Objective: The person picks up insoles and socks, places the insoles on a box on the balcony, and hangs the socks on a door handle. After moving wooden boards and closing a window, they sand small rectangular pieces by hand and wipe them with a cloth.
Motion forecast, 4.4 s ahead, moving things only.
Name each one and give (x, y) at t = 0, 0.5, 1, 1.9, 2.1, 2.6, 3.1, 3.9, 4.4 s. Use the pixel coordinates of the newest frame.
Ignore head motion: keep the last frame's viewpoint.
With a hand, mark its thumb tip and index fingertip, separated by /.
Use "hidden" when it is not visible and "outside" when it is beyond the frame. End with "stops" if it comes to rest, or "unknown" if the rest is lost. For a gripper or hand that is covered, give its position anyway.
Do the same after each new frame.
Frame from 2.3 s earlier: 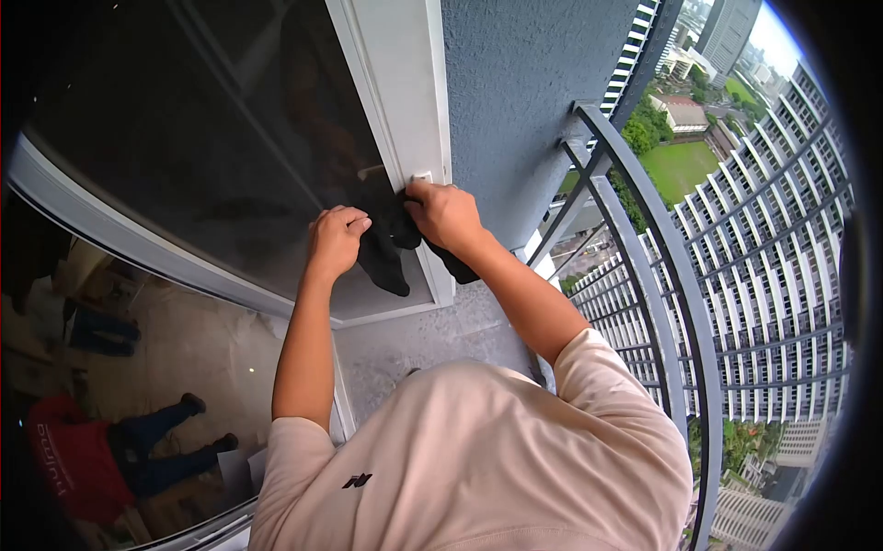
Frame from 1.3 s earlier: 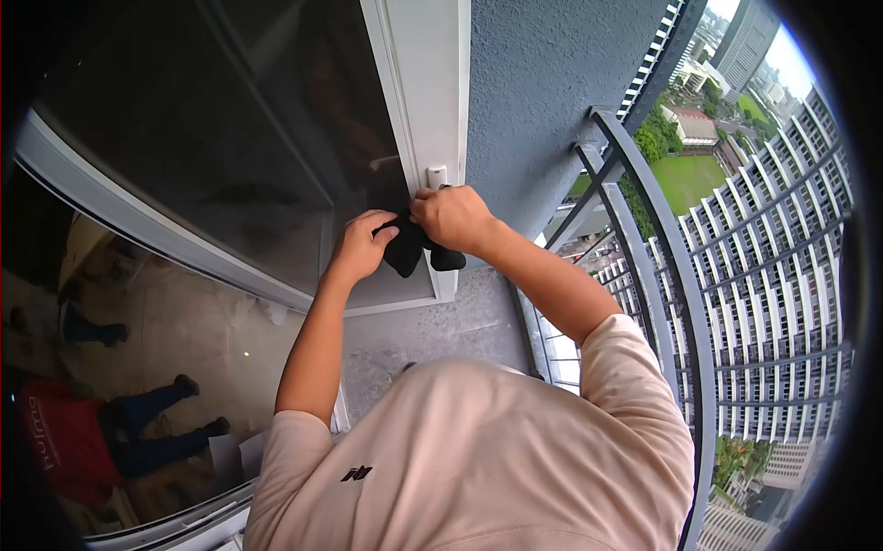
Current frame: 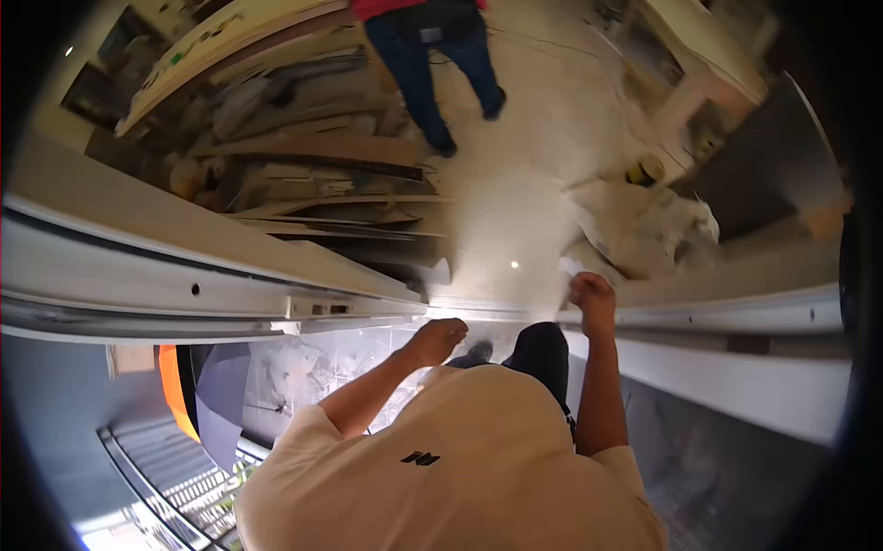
left hand: (464, 334)/(464, 333) (482, 175)/(480, 177) (421, 123)/(418, 126) (513, 44)/(510, 48) (558, 26)/(555, 29) (548, 41)/(545, 47) (444, 128)/(443, 138) (302, 111)/(304, 116) (286, 125)/(289, 130)
right hand: (579, 282)/(578, 279) (586, 241)/(591, 242) (532, 127)/(535, 129) (590, 122)/(590, 131) (617, 143)/(619, 153) (609, 148)/(610, 154) (554, 62)/(552, 64) (333, 7)/(332, 10) (263, 8)/(264, 10)

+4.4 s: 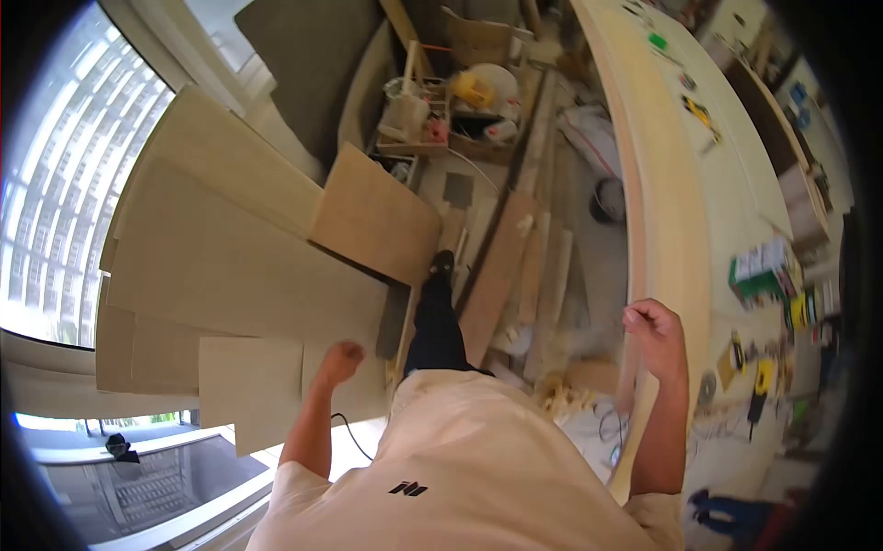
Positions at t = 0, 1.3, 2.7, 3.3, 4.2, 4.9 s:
laminate sheet with white face and grey-brown back: (310, 69) (363, 28) (362, 39) (344, 39) (306, 47) (306, 47)
left hand: (358, 350)/(358, 350) (344, 2)/outside (338, 4)/outside (315, 6)/outside (206, 90)/(196, 97) (503, 197)/(508, 208)
right hand: (626, 309)/(624, 308) outside (270, 26)/(275, 26) (261, 25)/(264, 22) (195, 70)/(191, 88) (201, 160)/(202, 166)

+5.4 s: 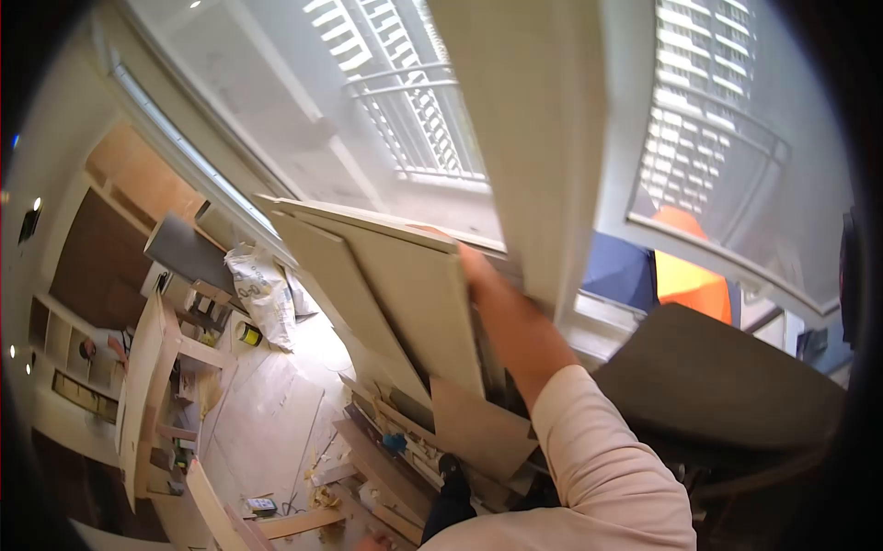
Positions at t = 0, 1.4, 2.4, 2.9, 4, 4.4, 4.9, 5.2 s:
stack of long beige boards: (407, 303) (407, 303) (407, 303) (407, 303) (328, 286) (314, 273) (308, 264) (306, 273)
white-framed awning window: (345, 96) (345, 96) (345, 96) (345, 96) (345, 96) (345, 96) (345, 96) (317, 79)
left hand: (383, 538)/(381, 532) (271, 468)/(273, 468) (205, 334)/(206, 329) (233, 309)/(237, 304) (232, 243)/(234, 239) (230, 222)/(229, 218) (290, 183)/(296, 183) (305, 191)/(306, 190)
right hand: (433, 234)/(414, 235) (336, 241)/(372, 196) (313, 211)/(334, 205) (278, 205)/(303, 202) (270, 197)/(281, 207) (267, 194)/(280, 205) (272, 198)/(281, 204) (269, 204)/(277, 209)

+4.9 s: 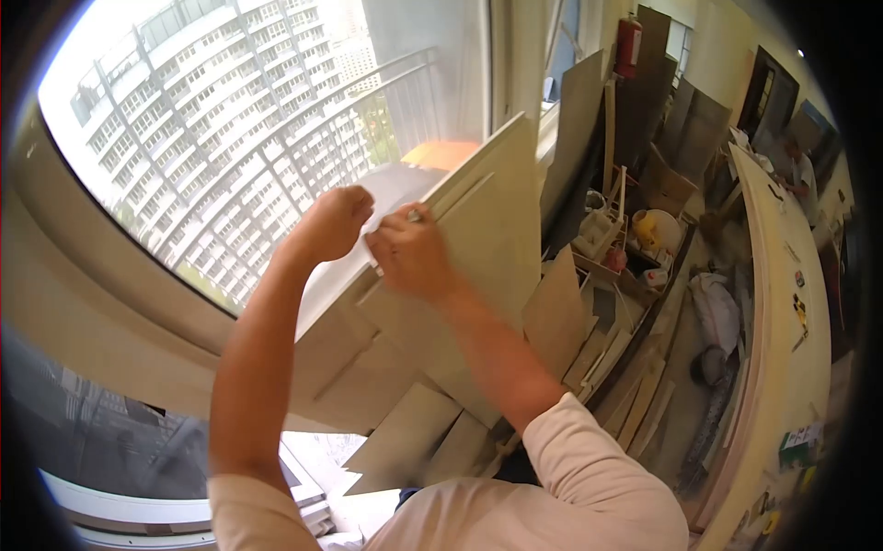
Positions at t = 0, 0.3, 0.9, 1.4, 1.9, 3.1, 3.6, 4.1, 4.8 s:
stack of long beige boards: (462, 275) (484, 247) (493, 250) (493, 252) (508, 251) (462, 412) stops
white-framed awning window: (262, 131) (302, 84) (283, 77) (268, 59) (286, 53) hidden hidden hidden hidden
left hand: (361, 214)/(364, 211) (373, 220)/(375, 215) (352, 199)/(350, 197) (337, 183)/(331, 184) (343, 173)/(335, 177) (395, 507)/(400, 504) outside unknown
right hand: (372, 238)/(380, 244) (384, 242)/(387, 250) (385, 242)/(385, 249) (385, 242)/(387, 249) (381, 244)/(387, 255) outside outside outside outside

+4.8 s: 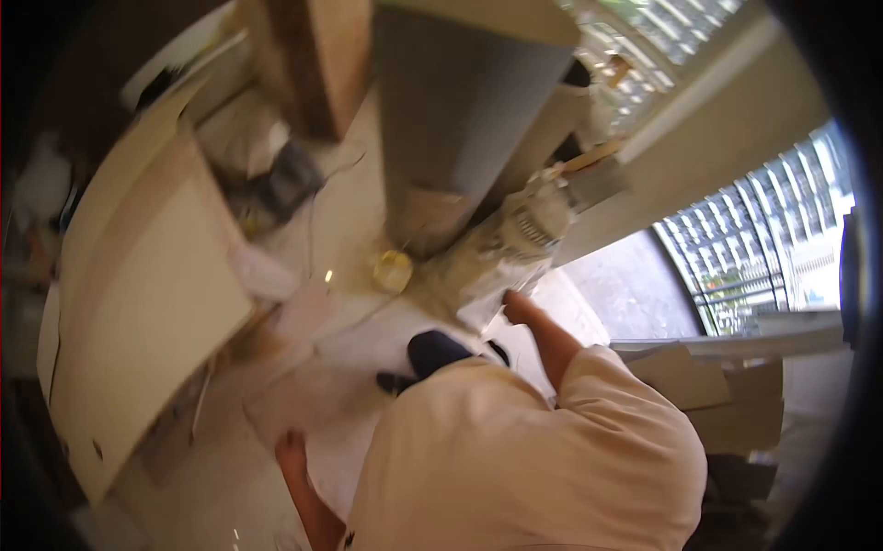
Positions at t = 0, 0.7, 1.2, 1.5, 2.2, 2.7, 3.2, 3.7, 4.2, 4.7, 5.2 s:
left hand: (298, 433)/(301, 436) (258, 310)/(234, 295) (245, 311)/(232, 289) (242, 321)/(216, 322) (223, 339)/(237, 347) (245, 365)/(258, 376) (196, 342)/(198, 361) (91, 248)/(91, 255) (251, 92)/(252, 96) (345, 13)/(339, 19) outside
right hand: (508, 320)/(506, 311) (417, 266)/(426, 269) (350, 188)/(363, 191) (356, 171)/(358, 168) (329, 104)/(334, 106) (339, 105)/(347, 103) (296, 98)/(304, 99) (333, 95)/(336, 96) (388, 93)/(391, 96) (433, 89)/(435, 99) (520, 40)/(523, 45)

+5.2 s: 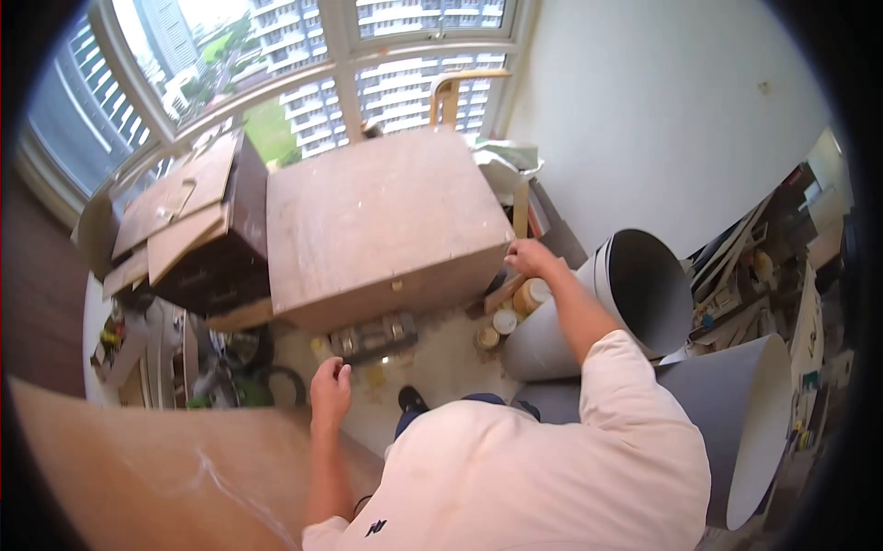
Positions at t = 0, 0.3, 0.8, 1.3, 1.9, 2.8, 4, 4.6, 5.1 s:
white-framed awning window: (430, 17) (430, 17) (430, 17) outside (380, 4) outside stops
left hand: (348, 371)/(342, 364) (357, 244)/(355, 232) (401, 196)/(369, 181) (402, 196)/(368, 187) (396, 196)/(371, 185) (384, 187)/(367, 182) (176, 332)/(175, 334) (130, 145)/(127, 150) (158, 143)/(160, 143)
right hand: (507, 259)/(511, 256) (544, 108)/(545, 103) (452, 40)/(459, 38) (433, 28)/(438, 31) (433, 26)/(439, 30) (349, 154)/(343, 155) (225, 170)/(231, 169) (171, 183)/(176, 178) (173, 182)/(177, 175)

